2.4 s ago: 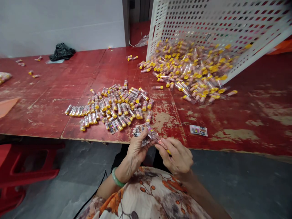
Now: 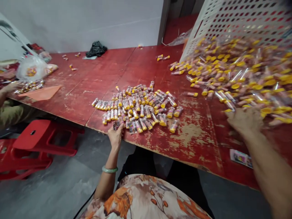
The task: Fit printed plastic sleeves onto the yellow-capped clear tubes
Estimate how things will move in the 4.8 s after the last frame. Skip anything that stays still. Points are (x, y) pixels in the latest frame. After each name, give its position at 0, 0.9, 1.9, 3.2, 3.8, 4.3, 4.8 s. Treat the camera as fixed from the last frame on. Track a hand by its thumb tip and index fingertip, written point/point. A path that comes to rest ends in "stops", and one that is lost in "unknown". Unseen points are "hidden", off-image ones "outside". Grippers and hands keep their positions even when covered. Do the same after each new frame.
bunch of printed plastic sleeves: (118, 124) (156, 132) (151, 133) (154, 135) (155, 136) (157, 137) (157, 136)
yellow-capped clear tube: hidden (179, 139) (185, 157) (179, 165) (179, 159) (181, 159) (183, 164)
left hand: (122, 123)/(121, 128) (167, 137)/(163, 132) (161, 132)/(157, 128) (164, 133)/(163, 134) (165, 133)/(165, 134) (169, 134)/(168, 133) (169, 135)/(167, 133)
right hand: (226, 114)/(235, 112) (169, 139)/(175, 130) (188, 156)/(191, 143) (178, 167)/(185, 166) (178, 165)/(183, 163) (181, 165)/(187, 164) (183, 168)/(192, 168)

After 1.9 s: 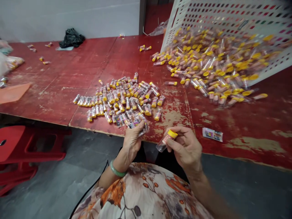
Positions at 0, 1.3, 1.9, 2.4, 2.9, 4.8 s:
bunch of printed plastic sleeves: (136, 123) (139, 125) (140, 126) (142, 127) (142, 126) (133, 130)
yellow-capped clear tube: (167, 141) (161, 148) (161, 144) (163, 143) (165, 147) (153, 142)
left hand: (145, 121)/(142, 118) (147, 122)/(147, 124) (149, 122)/(149, 123) (152, 122)/(152, 122) (152, 123)/(151, 122) (143, 126)/(143, 126)
right hand: (168, 140)/(170, 128) (161, 150)/(166, 148) (161, 148)/(164, 146) (164, 148)/(167, 146) (165, 151)/(171, 149) (159, 149)/(160, 150)

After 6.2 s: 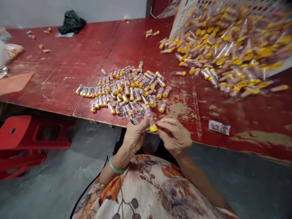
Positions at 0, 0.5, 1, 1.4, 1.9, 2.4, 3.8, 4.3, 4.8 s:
bunch of printed plastic sleeves: (138, 117) (147, 119) (149, 112) (150, 115) (149, 114) (155, 117) (149, 118) (149, 119) (103, 114)
yellow-capped clear tube: (151, 119) (160, 121) (160, 114) (162, 114) (161, 114) (166, 119) (161, 120) (160, 120) (132, 115)
left hand: (149, 118)/(147, 113) (162, 123)/(157, 119) (159, 113)/(157, 113) (163, 116)/(160, 116) (162, 115)/(159, 114) (166, 120)/(168, 120) (162, 121)/(162, 117) (162, 123)/(161, 119) (111, 111)/(110, 116)
right hand: (157, 129)/(157, 124) (167, 128)/(165, 130) (166, 123)/(165, 119) (168, 123)/(165, 121) (167, 124)/(166, 122) (173, 113)/(170, 105) (166, 130)/(165, 120) (164, 129)/(163, 121) (197, 105)/(196, 103)

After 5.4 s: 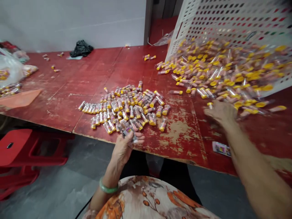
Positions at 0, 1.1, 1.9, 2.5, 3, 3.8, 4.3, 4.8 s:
bunch of printed plastic sleeves: (128, 134) (141, 136) (145, 137) (142, 137) (143, 138) (152, 146) (128, 132) (138, 131)
yellow-capped clear tube: hidden (174, 144) (176, 152) (170, 147) (158, 142) (164, 141) (134, 125) hidden
left hand: (135, 132)/(136, 130) (147, 134)/(151, 136) (154, 134)/(151, 142) (154, 134)/(152, 139) (156, 138)/(154, 138) (168, 149)/(164, 149) (138, 131)/(134, 129) unknown
right hand: (203, 105)/(209, 108) (163, 138)/(164, 135) (174, 153)/(182, 146) (166, 148)/(179, 147) (163, 157)/(162, 145) (171, 152)/(169, 145) (177, 136)/(174, 129) (209, 108)/(212, 103)

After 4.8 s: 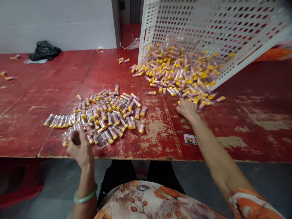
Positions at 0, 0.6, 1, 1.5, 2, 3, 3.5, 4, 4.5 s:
bunch of printed plastic sleeves: (116, 142) (130, 137) (130, 139) (118, 138) (123, 142) (123, 143) (121, 142) (122, 145) (121, 142)
yellow-capped clear tube: hidden (150, 156) (153, 152) (155, 152) (147, 154) (147, 153) (145, 155) (144, 153) (142, 151)
right hand: (178, 106)/(179, 102) (143, 147)/(144, 148) (144, 146)/(147, 149) (155, 151)/(155, 142) (144, 156)/(153, 153) (145, 155)/(153, 151) (142, 156)/(150, 158) (141, 157)/(148, 156) (144, 160)/(145, 156)

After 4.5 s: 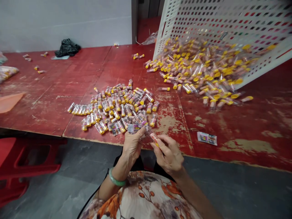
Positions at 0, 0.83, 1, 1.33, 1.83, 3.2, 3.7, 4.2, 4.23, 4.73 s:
bunch of printed plastic sleeves: (135, 128) (134, 129) (135, 129) (142, 132) (144, 132) (119, 118) (122, 115) (125, 112) (126, 113) (162, 101)
left hand: (145, 128)/(142, 125) (147, 128)/(142, 124) (150, 131)/(145, 126) (159, 139)/(155, 132) (158, 139)/(154, 130) (128, 117)/(127, 124) unknown
right hand: (155, 146)/(157, 142) (158, 146)/(163, 141) (157, 148)/(161, 143) (155, 146)/(164, 137) (159, 144)/(161, 134) (175, 102)/(174, 101) (152, 65)/(155, 62) (163, 72)/(165, 74) (163, 74)/(166, 74) (168, 85)/(167, 84)

